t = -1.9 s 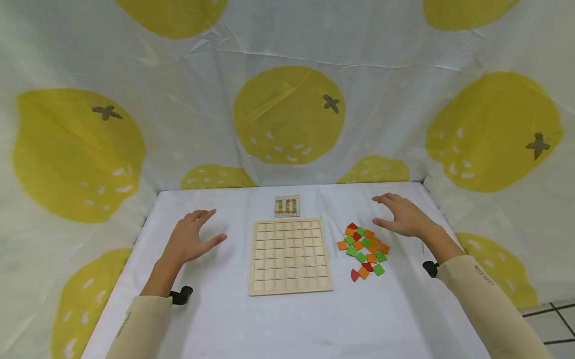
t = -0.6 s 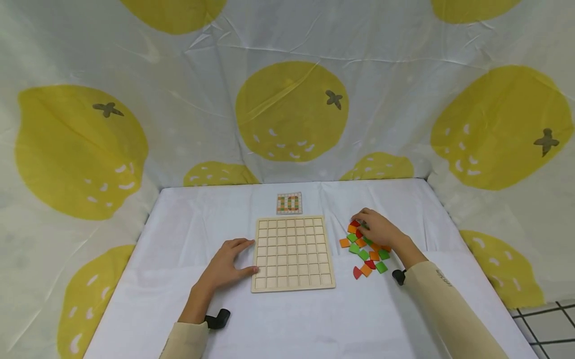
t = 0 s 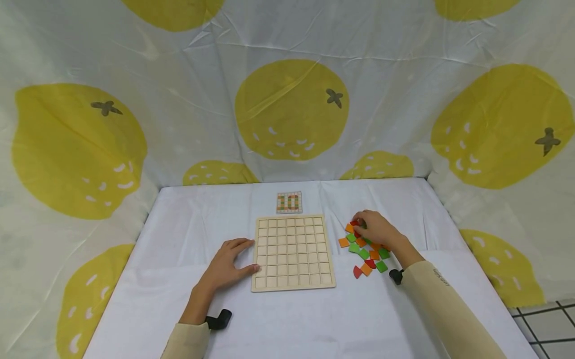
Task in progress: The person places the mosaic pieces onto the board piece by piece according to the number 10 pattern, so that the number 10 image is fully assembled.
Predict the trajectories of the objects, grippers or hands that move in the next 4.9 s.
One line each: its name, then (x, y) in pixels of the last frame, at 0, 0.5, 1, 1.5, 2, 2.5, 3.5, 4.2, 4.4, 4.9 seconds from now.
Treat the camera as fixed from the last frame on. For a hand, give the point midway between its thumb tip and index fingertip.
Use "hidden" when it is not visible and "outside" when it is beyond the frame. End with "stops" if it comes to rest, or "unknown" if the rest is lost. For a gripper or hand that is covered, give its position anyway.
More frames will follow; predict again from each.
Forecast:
red quarter-circle tile: (355, 223) (357, 225) (361, 224) (356, 225) (334, 223) (307, 223) (291, 230) stops
right hand: (348, 227) (350, 229) (351, 228) (349, 227) (327, 225) (301, 225) (284, 230) (288, 229) (296, 226) (324, 222)

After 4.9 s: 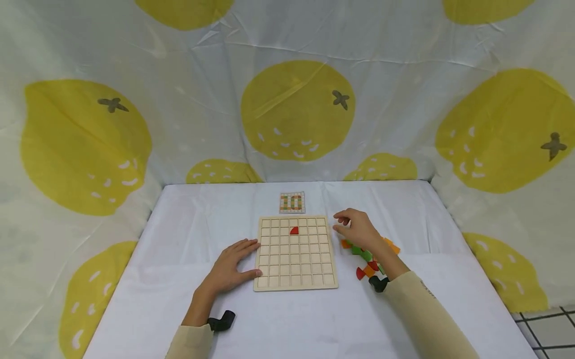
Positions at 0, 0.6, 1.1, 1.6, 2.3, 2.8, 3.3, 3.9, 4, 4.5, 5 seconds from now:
orange square tile: (352, 230) (352, 230) (351, 231) (350, 231) (350, 232) (341, 225) (320, 224) (304, 229) stops
right hand: (328, 223) (345, 230) (346, 232) (345, 234) (344, 235) (334, 227) (313, 226) (297, 231) stops

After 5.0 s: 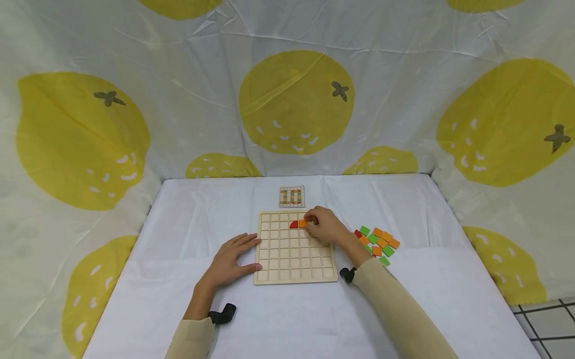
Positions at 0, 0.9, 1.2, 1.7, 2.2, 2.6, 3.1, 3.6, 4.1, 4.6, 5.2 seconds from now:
red quarter-circle tile: (358, 233) (357, 234) (357, 234) (356, 234) (354, 235) (352, 225) (328, 220) (316, 223) stops
right hand: (299, 223) (346, 229) (352, 235) (350, 235) (350, 237) (346, 228) (323, 224) (309, 224) (305, 226) (305, 227) (313, 226)

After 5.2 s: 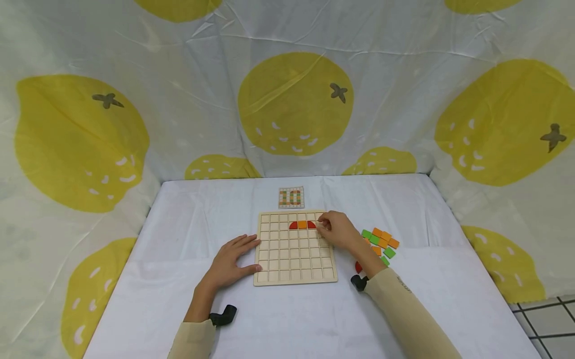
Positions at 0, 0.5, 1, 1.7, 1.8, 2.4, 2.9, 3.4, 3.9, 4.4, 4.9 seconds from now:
green square tile: (344, 235) (344, 235) (344, 235) (344, 235) (344, 233) (322, 227) (301, 230) (295, 232) stops
right hand: (312, 226) (334, 224) (345, 233) (339, 238) (338, 236) (316, 229) (294, 234) (288, 237) (288, 237) (288, 235) (311, 232)

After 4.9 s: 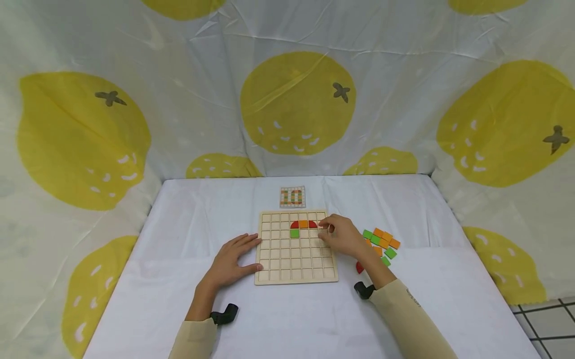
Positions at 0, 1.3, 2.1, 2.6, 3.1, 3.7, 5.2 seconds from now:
green square tile: (386, 260) (385, 261) (384, 264) (372, 248) (340, 235) (319, 231) (314, 233)
right hand: (313, 232) (376, 263) (379, 269) (366, 253) (332, 239) (311, 233) (315, 233)

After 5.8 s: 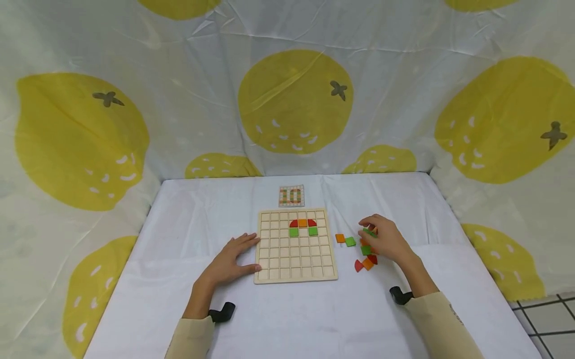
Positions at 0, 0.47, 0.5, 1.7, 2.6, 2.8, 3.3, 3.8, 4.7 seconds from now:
orange square tile: (394, 240) (395, 240) (395, 240) (394, 241) (358, 228) (341, 231) (311, 238) (297, 241) (294, 241)
right hand: (354, 231) (381, 237) (382, 238) (383, 243) (351, 232) (334, 234) (302, 240) (289, 243) (287, 244)

